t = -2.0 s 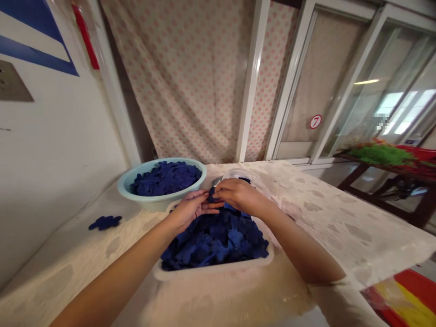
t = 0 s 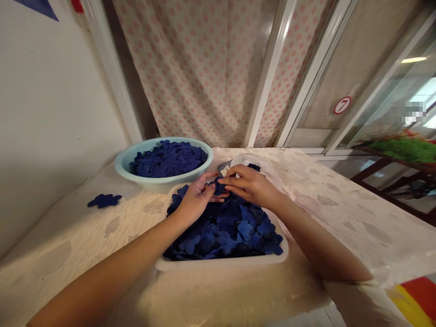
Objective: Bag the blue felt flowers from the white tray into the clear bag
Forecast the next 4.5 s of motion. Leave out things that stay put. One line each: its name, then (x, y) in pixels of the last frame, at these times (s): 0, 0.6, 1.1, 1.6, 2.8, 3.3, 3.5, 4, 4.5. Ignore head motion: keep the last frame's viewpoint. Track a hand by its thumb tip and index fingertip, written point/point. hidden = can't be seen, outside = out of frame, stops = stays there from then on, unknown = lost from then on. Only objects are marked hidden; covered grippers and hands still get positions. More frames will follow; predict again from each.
small stack of blue felt flowers: (219, 186) (221, 187) (221, 191) (222, 186) (214, 179) (221, 191) (221, 197) (226, 191) (223, 184)
left hand: (220, 184)/(220, 174) (220, 186)/(224, 191) (233, 199)/(232, 197) (227, 195)/(232, 193) (213, 180)/(214, 171) (220, 191)/(222, 185) (229, 204)/(231, 208) (228, 194)/(227, 193) (220, 187)/(220, 181)
right hand: (228, 189)/(221, 186) (226, 187)/(237, 190) (228, 188)/(236, 199) (229, 186)/(233, 188) (229, 188)/(235, 187) (224, 184)/(243, 189) (220, 187)/(234, 195) (238, 168)/(250, 179) (234, 175)/(242, 184)

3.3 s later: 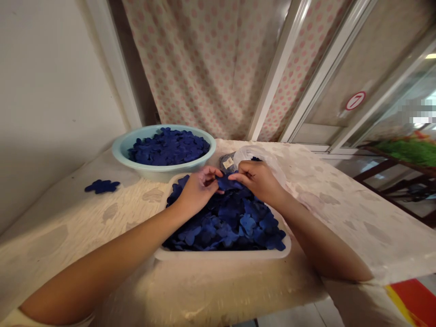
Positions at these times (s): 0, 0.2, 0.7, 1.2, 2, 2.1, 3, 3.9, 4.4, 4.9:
small stack of blue felt flowers: (224, 183) (224, 189) (230, 183) (227, 176) (218, 172) (219, 173) (223, 177) (222, 180) (224, 184) (223, 180)
left hand: (223, 183)/(225, 177) (232, 196)/(234, 201) (232, 187)/(230, 186) (223, 179)/(223, 173) (216, 172)/(217, 163) (216, 173)/(217, 164) (221, 177)/(219, 166) (221, 175)/(217, 165) (224, 177)/(223, 168) (219, 173)/(213, 164)
right hand: (228, 176)/(248, 182) (224, 178)/(238, 187) (244, 160)/(256, 172) (239, 167)/(246, 176) (232, 188)/(238, 184) (228, 193)/(232, 180) (230, 185)/(247, 183) (229, 189)/(224, 177) (234, 183)/(230, 185) (231, 190)/(235, 177)

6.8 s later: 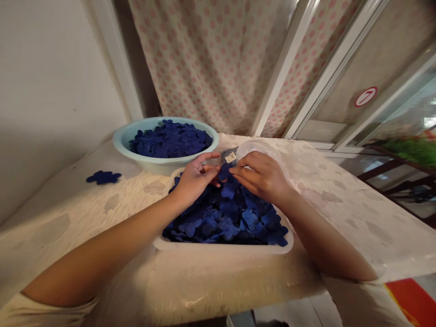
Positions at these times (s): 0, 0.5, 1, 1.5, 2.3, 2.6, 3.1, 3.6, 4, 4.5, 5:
small stack of blue felt flowers: (225, 174) (227, 173) (220, 163) (228, 174) (215, 165) hidden hidden hidden hidden hidden hidden
small stack of blue felt flowers: hidden hidden hidden hidden hidden hidden hidden hidden (265, 158) (231, 168) (226, 169)
left hand: (224, 167)/(222, 156) (225, 166)/(210, 157) (218, 158)/(203, 154) (226, 168)/(212, 156) (226, 170)/(222, 173) (214, 164)/(219, 162) (212, 162)/(213, 158) (213, 164)/(215, 160) (211, 162)/(215, 160) (234, 176)/(231, 175) (226, 173)/(224, 175)
right hand: (235, 175)/(232, 175) (236, 180)/(242, 181) (248, 175)/(258, 174) (227, 177)/(226, 175) (241, 165)/(247, 173) (248, 158)/(250, 163) (260, 173)/(263, 169) unknown

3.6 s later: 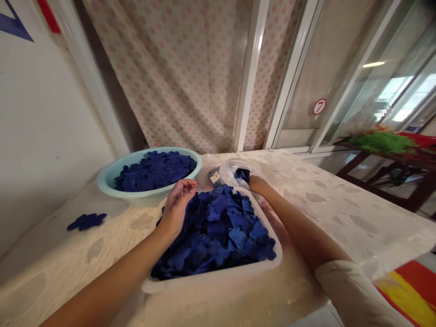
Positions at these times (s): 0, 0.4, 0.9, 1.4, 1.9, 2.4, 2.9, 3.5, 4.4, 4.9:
small stack of blue felt flowers: hidden (246, 172) (210, 191) (206, 193) (206, 193) (208, 193) (206, 193) (208, 193) (204, 194) (200, 195)
left hand: (194, 189)/(196, 185) (192, 188)/(196, 185) (213, 198)/(211, 197) (207, 196)/(206, 198) (205, 190)/(201, 193) (209, 193)/(207, 193) (207, 192)/(202, 188) (208, 193)/(207, 186) (206, 196)/(206, 189) (206, 196)/(205, 188)

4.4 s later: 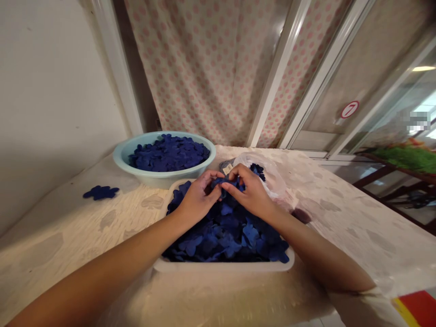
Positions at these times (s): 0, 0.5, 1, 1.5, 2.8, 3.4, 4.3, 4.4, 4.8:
right hand: (227, 182)/(231, 182) (239, 171)/(243, 173) (228, 178)/(231, 183) (229, 177)/(233, 176) (232, 175)/(234, 181) (226, 180)/(232, 184) (226, 181)/(232, 185) (228, 180)/(232, 186) (233, 175)/(235, 182)

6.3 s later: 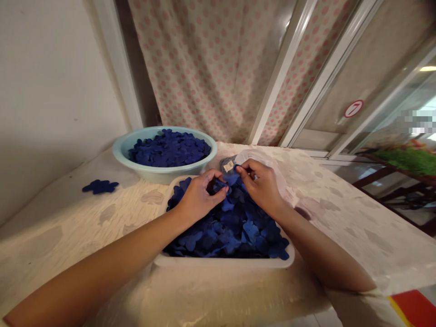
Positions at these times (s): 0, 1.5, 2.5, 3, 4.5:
left hand: (228, 188)/(226, 183) (227, 182)/(228, 174) (204, 183)/(199, 180) (213, 208)/(207, 207) (189, 191)/(187, 188)
right hand: (238, 169)/(241, 177) (222, 196)/(224, 190) (224, 217)/(226, 186) (215, 234)/(222, 215) (215, 205)/(208, 193)

